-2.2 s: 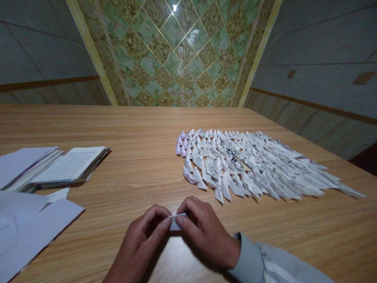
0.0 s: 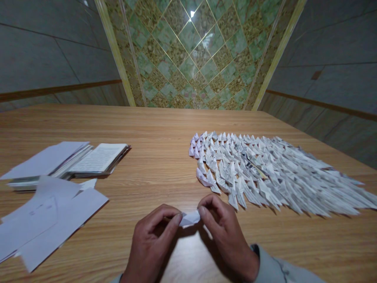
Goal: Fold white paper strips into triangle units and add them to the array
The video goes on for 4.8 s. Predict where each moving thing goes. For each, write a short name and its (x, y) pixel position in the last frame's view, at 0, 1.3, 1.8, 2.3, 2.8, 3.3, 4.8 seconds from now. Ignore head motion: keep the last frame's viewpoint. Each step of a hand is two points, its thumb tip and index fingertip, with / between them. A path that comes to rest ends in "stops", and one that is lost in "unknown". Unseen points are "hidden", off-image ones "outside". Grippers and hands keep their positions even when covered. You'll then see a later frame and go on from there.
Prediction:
small folded paper boat: (190, 219) (184, 217) (187, 218) (192, 210) (191, 213) (185, 209) (198, 133)
left hand: (182, 216)/(183, 227) (189, 223)/(179, 215) (188, 216)/(182, 219) (193, 215)/(189, 205) (188, 210)/(188, 223) (178, 201)/(179, 218) unknown
right hand: (199, 208)/(199, 216) (196, 221)/(195, 227) (191, 220)/(193, 224) (200, 209)/(199, 212) (199, 214)/(197, 217) (199, 212)/(190, 218) (198, 134)/(200, 131)

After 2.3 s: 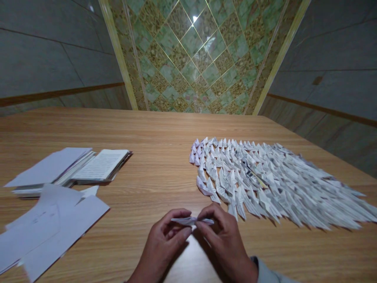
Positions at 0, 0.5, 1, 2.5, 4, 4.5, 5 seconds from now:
small folded paper boat: (192, 222) (191, 225) (185, 221) (199, 138) (198, 141) hidden hidden
left hand: (193, 227)/(189, 216) (188, 222)/(188, 235) (178, 213)/(178, 230) unknown
right hand: (200, 220)/(199, 224) (199, 226)/(197, 229) (199, 225)/(190, 231) (198, 139)/(201, 137) (198, 145)/(198, 140) unknown

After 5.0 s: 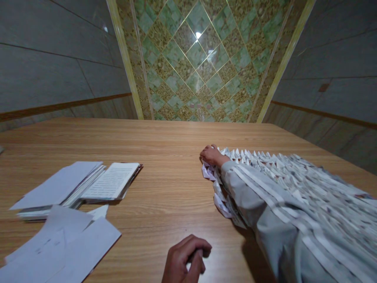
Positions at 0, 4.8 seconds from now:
right hand: (201, 159)/(200, 154) outside/(226, 238)

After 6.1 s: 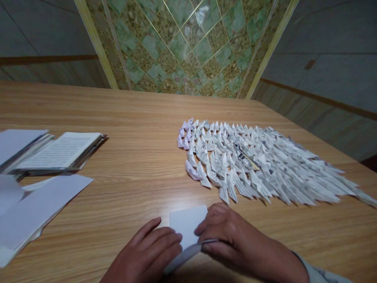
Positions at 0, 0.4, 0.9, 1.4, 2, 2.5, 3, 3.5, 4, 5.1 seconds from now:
white paper strip: (187, 232) (188, 227) (186, 228) (187, 225) (188, 225) (188, 222) (186, 224) (172, 209) (170, 213) (171, 230)
left hand: (171, 259)/(182, 252) (168, 264)/(174, 242) (160, 247)/(180, 233) (162, 246)/(181, 241) (175, 266)/(188, 242) (170, 277)/(191, 243) outside/(168, 256) (178, 261)/(177, 239) unknown
right hand: (200, 248)/(202, 255) (199, 226)/(209, 233) (200, 219)/(204, 228) (200, 213)/(200, 216) (200, 214)/(199, 213) outside/(187, 244) outside/(193, 239) (173, 244)/(179, 232) (170, 250)/(179, 236) (180, 243)/(181, 248)

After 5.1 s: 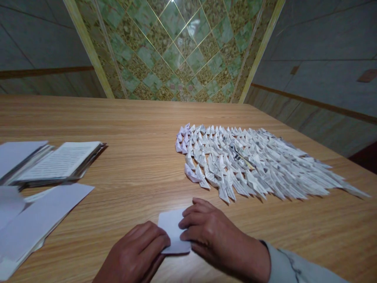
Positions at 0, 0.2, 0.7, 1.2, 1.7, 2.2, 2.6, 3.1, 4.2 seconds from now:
white paper strip: (174, 231) (175, 230) (174, 227) (172, 222) (175, 223) (172, 224) (173, 229) (175, 226) (176, 225)
left hand: (164, 246)/(171, 250) (167, 245)/(170, 247) (167, 235)/(167, 222) (165, 231)/(166, 217) (160, 231)/(161, 235) (160, 229)/(163, 217) (161, 236)/(162, 234) (163, 235)/(160, 246) (164, 228)/(166, 217)
right hand: (183, 244)/(184, 249) (184, 249)/(186, 250) (182, 232)/(188, 235) (180, 231)/(178, 214) (178, 235)/(185, 230) (178, 233)/(185, 233) (183, 238)/(184, 235) (184, 232)/(188, 234) (186, 225)/(191, 228)

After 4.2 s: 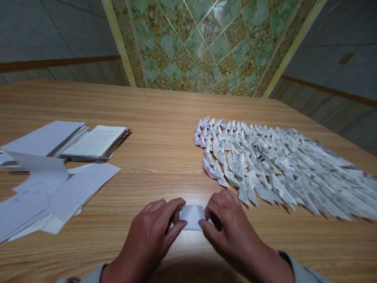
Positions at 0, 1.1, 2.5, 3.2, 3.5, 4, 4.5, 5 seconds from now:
white paper strip: (192, 217) (194, 216) (194, 222) (194, 230) (196, 230) (199, 233) (206, 231) (187, 226)
left hand: (181, 217)/(184, 208) (192, 229)/(193, 229) (193, 229)/(196, 229) (195, 236)/(200, 234) (191, 232)/(198, 233) (188, 230)/(200, 232) (177, 215)/(184, 211) (181, 212)/(180, 225)
right hand: (202, 219)/(207, 223) (201, 216)/(205, 220) (193, 228)/(195, 226) (196, 229)/(201, 235) (201, 226)/(203, 232) (210, 216)/(208, 232) (216, 207)/(215, 222) (215, 201)/(209, 210)

